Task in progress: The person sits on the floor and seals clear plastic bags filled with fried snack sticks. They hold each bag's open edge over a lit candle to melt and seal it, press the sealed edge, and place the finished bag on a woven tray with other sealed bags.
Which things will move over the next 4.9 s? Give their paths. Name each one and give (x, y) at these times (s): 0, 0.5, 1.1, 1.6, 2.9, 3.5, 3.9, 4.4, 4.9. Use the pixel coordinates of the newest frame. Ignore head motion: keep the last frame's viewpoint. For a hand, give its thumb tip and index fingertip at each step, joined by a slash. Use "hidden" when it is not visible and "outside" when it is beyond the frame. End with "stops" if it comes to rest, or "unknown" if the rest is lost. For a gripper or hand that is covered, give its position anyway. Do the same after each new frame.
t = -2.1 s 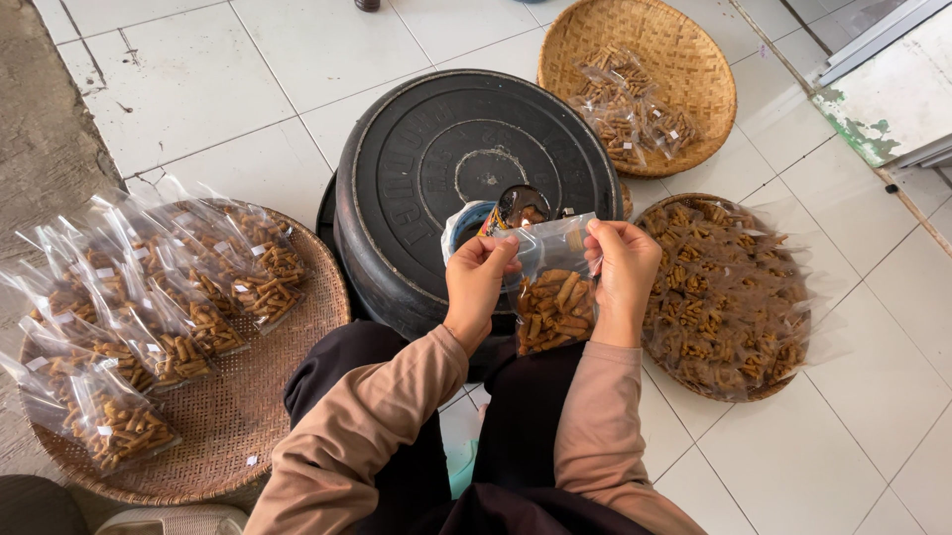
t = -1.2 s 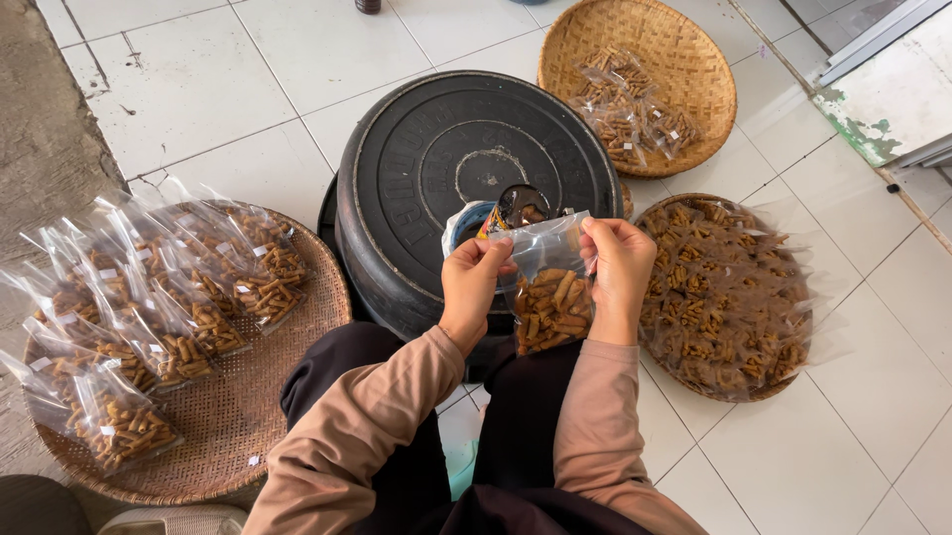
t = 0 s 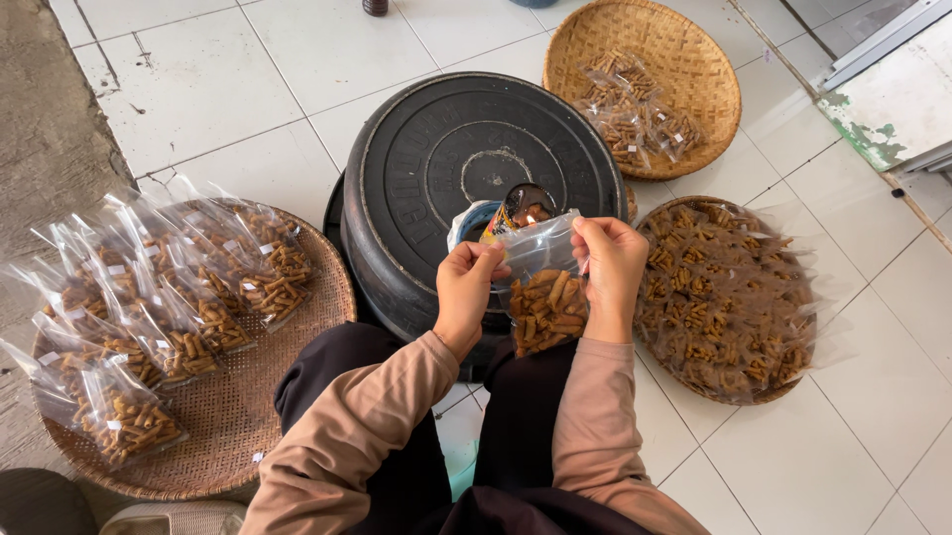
clear bag of fried snack sticks: (544, 290) (539, 290) (532, 291) (529, 295) (521, 302) (529, 308) (559, 366) (514, 389) (517, 410)
left hand: (496, 245)/(495, 254) (488, 248)/(489, 259) (481, 251)/(483, 262) (475, 255)/(476, 266) (464, 265)/(466, 277) (493, 293)/(485, 296) (533, 356)/(527, 354) (468, 362)/(463, 371) (494, 374)/(495, 369)
right hand: (580, 219)/(580, 227) (572, 219)/(572, 226) (564, 221)/(563, 226) (554, 223)/(555, 227) (541, 225)/(545, 235) (608, 262)/(605, 242) (536, 436)/(521, 328) (590, 359)/(594, 316) (572, 369)/(549, 347)

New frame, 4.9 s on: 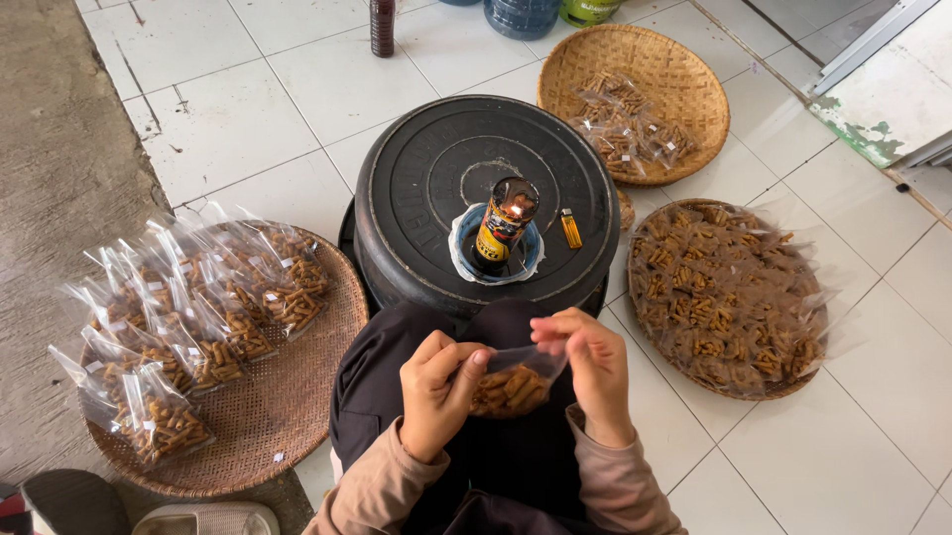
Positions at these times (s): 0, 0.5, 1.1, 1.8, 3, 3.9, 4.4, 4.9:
clear bag of fried snack sticks: (512, 382) (537, 393) (629, 346) (647, 323) hidden hidden hidden hidden
clear bag of fried snack sticks: (287, 300) (287, 300) (287, 300) (287, 300) (287, 300) (305, 271) (500, 412) (554, 389)
left hand: (490, 351)/(490, 346) (537, 380)/(526, 364) (440, 529)/(463, 502) (560, 486)/(567, 492) (267, 306)/(230, 307) (262, 264)/(265, 266) (476, 333)/(481, 337) (497, 357)/(509, 323)
right hand: (559, 339)/(539, 324) (536, 371)/(532, 350) (688, 330)/(685, 330) (674, 292)/(667, 290) (673, 327)/(671, 330) (723, 324)/(726, 318) (567, 338)/(525, 318) (570, 370)/(525, 346)

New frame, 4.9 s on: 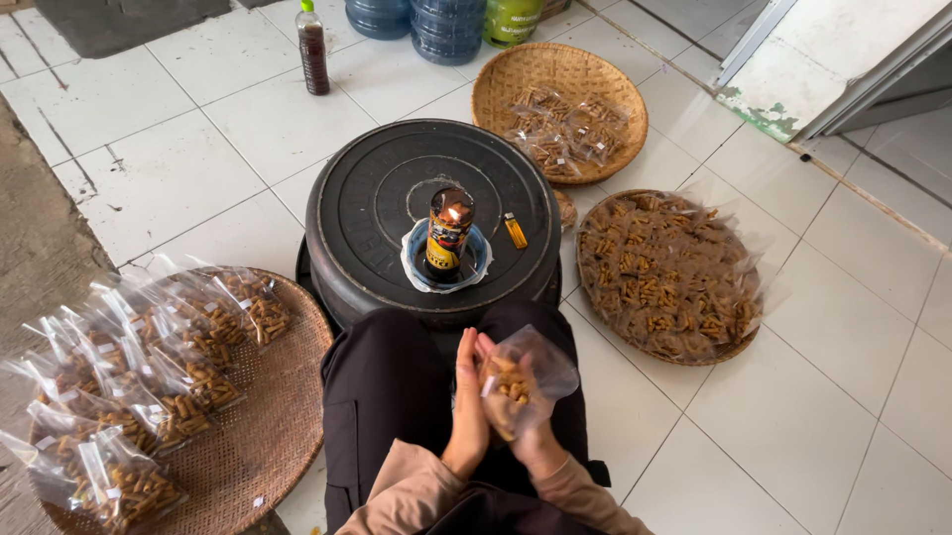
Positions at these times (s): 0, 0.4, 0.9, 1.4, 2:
clear bag of fried snack sticks: (521, 383) (487, 407) (503, 415) (498, 394) (510, 399)
left hand: (458, 360)/(466, 326) (470, 375)/(467, 339) (464, 406)/(450, 353) (462, 392)/(470, 347) (489, 390)/(455, 340)
right hand: (529, 361)/(485, 346) (487, 391)/(489, 351) (481, 398)/(466, 373) (509, 381)/(477, 361) (498, 382)/(446, 371)

